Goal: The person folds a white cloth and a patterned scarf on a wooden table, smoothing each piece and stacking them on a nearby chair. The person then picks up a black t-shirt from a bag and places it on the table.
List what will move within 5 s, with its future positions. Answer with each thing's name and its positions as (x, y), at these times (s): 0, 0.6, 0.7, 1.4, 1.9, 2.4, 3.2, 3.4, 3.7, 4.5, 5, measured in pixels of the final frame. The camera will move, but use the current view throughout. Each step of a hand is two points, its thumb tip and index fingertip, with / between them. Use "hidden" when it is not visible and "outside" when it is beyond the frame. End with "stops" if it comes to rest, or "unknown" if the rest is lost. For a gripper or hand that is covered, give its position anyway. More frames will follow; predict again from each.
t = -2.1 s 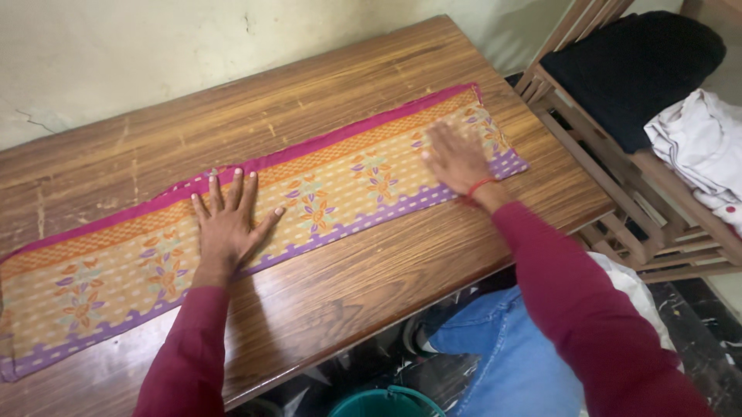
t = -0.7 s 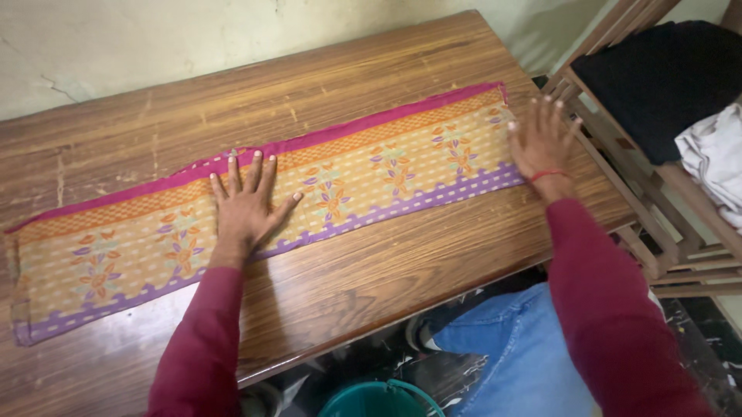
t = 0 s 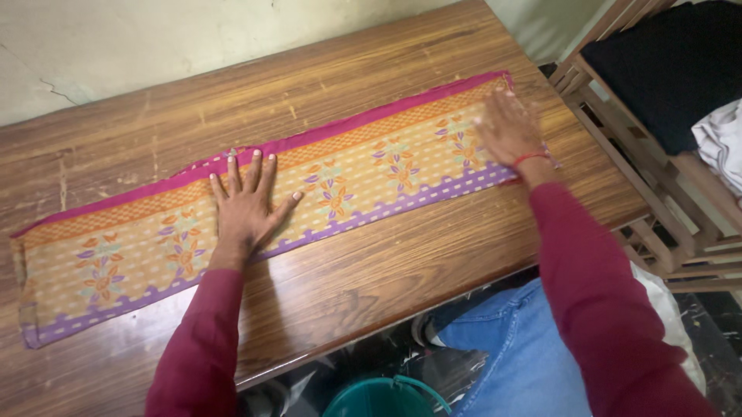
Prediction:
pink and orange patterned scarf: (288, 205) (295, 199) (297, 199) (298, 198) (300, 199) (302, 197) (306, 194) (306, 194) (311, 191) (316, 193) (307, 191)
left hand: (299, 197)/(271, 155) (301, 197)/(272, 155) (300, 197)/(272, 155) (301, 197)/(272, 153) (287, 206)/(260, 163) (406, 172)/(383, 131) (244, 204)/(213, 170) (192, 216)/(159, 185) (213, 221)/(188, 184) (88, 272)/(49, 246) (102, 268)/(85, 234)
right hand: (475, 121)/(488, 92) (427, 127)/(429, 94) (436, 118)/(439, 88) (456, 111)/(472, 80) (433, 137)/(441, 103) (434, 137)/(440, 104) (434, 141)/(440, 106) (433, 140)/(438, 106) (432, 138)/(438, 104) (444, 134)/(445, 102) (526, 125)/(552, 118)

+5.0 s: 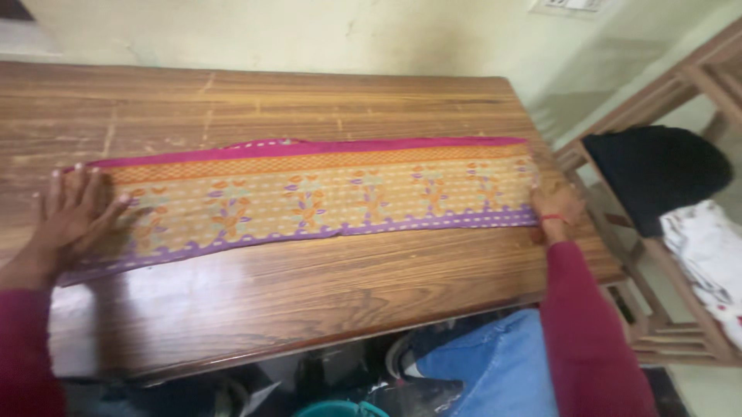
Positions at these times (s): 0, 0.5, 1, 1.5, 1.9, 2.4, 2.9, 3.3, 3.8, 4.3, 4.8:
pink and orange patterned scarf: (336, 191) (338, 186) (318, 188) (297, 190) (291, 192) (281, 190) (281, 191) (280, 194) (302, 191) (306, 190) (296, 186)
left hand: (123, 212)/(115, 176) (124, 209)/(102, 173) (117, 211)/(87, 178) (116, 210)/(86, 178) (118, 215)/(86, 178) (120, 214)/(88, 179) (146, 224)/(111, 174) (319, 195)/(298, 146) (387, 171)/(378, 141) (395, 174)/(380, 144) (387, 166)/(381, 137)
right hand: (531, 185)/(553, 185) (532, 189)/(549, 195) (434, 156)/(439, 141) (370, 211)/(363, 178) (371, 217)/(361, 183) (377, 211)/(377, 200) (379, 208)/(384, 185) (389, 179)/(401, 149) (384, 167)/(389, 142) (422, 155)/(438, 133) (380, 159)/(387, 132)

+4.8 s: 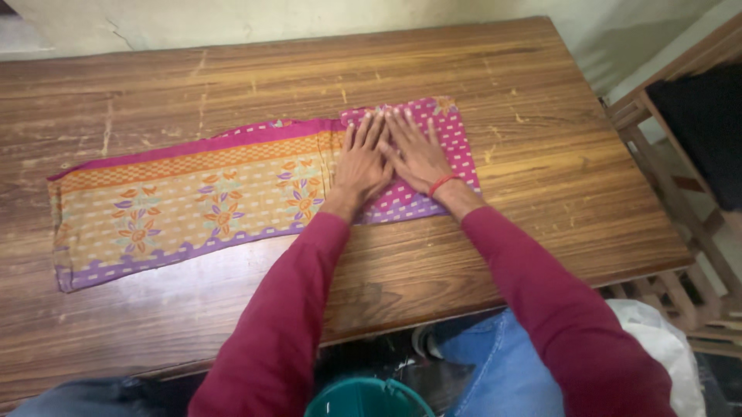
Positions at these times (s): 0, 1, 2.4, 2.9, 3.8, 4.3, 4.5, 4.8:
pink and orange patterned scarf: (296, 181) (299, 183) (298, 183) (297, 183) (326, 185) (331, 192) (337, 187) (337, 188)
left hand: (393, 151)/(386, 118) (388, 152)/(384, 124) (398, 155)/(393, 127) (396, 156)/(389, 127) (299, 183)/(278, 143) (168, 216)/(142, 178) (169, 222)/(138, 183) (165, 218)/(134, 182)
right hand: (383, 144)/(392, 112) (378, 170)/(395, 138) (399, 207)/(416, 165) (411, 177)/(422, 145) (457, 176)/(465, 145) (467, 177)/(478, 146) (485, 163)/(505, 133) (508, 157)/(526, 154)

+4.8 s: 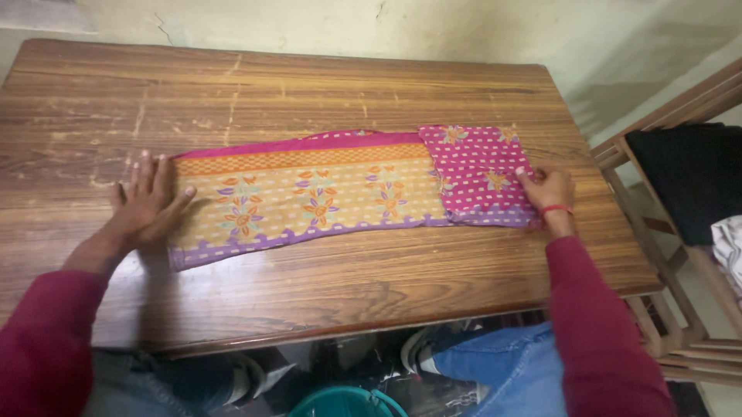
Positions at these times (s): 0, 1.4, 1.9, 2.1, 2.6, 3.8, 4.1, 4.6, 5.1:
pink and orange patterned scarf: (359, 183) (365, 178) (325, 181) (321, 184) (322, 189) (323, 188) (334, 187) (359, 182) (365, 186)
left hand: (192, 193)/(163, 156) (191, 196)/(165, 160) (191, 196)/(163, 161) (191, 197)/(163, 161) (196, 204)/(160, 162) (185, 178)/(165, 153) (190, 170)/(203, 143) (309, 157)/(318, 143) (330, 151)/(337, 131)
right hand: (518, 172)/(534, 171) (511, 128)/(505, 120) (381, 164)/(383, 132) (368, 178)/(365, 143) (362, 192)/(365, 155) (362, 198)/(365, 161) (363, 197)/(368, 159) stops

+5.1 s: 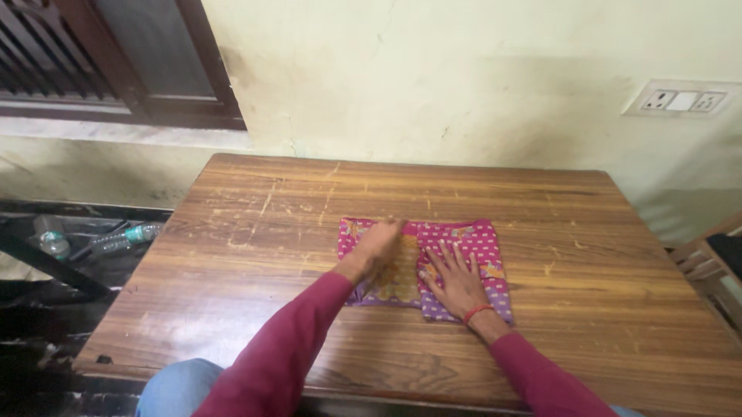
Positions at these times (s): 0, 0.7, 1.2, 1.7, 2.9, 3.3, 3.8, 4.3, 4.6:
pink and orange patterned scarf: (422, 268) (418, 264) (412, 257) (415, 256) (421, 267) (425, 266) (434, 258) (449, 263) (446, 263)
left hand: (396, 236)/(403, 221) (346, 264)/(350, 258) (355, 297)/(349, 241) (348, 302)/(342, 238) (350, 263)/(338, 264) (351, 247)/(345, 235) (386, 227)/(387, 203) (462, 252)/(479, 218) (483, 277)/(496, 240)
right hand: (423, 275)/(430, 247) (420, 275)/(427, 246) (376, 294)/(370, 264) (386, 295)/(375, 262) (473, 264)/(495, 236) (474, 268)/(497, 240) (473, 266)/(493, 242) (482, 254)/(486, 236) (486, 255)/(491, 236)

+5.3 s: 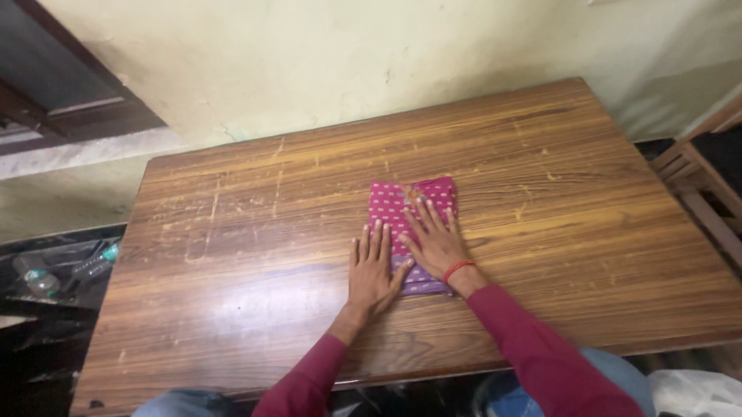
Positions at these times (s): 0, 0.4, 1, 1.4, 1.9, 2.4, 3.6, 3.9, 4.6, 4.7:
pink and orange patterned scarf: (413, 235) (414, 236) (365, 251) (355, 248) (358, 249) (364, 250) (392, 241) (386, 242) (359, 248) (358, 249)
left hand: (410, 262)/(384, 225) (407, 273)/(377, 232) (311, 269)/(318, 232) (346, 275)/(325, 239) (346, 280)/(343, 238) (347, 280)/(345, 240) (354, 287)/(349, 245) (356, 287)/(351, 245) stops
right hand: (404, 238)/(408, 208) (403, 239)/(420, 197) (367, 274)/(383, 234) (351, 283)/(362, 249) (354, 257)/(363, 221) (386, 229)/(403, 195) (428, 220)/(439, 199) (415, 222)/(417, 187) (357, 268)/(338, 227) (359, 269)/(342, 228)

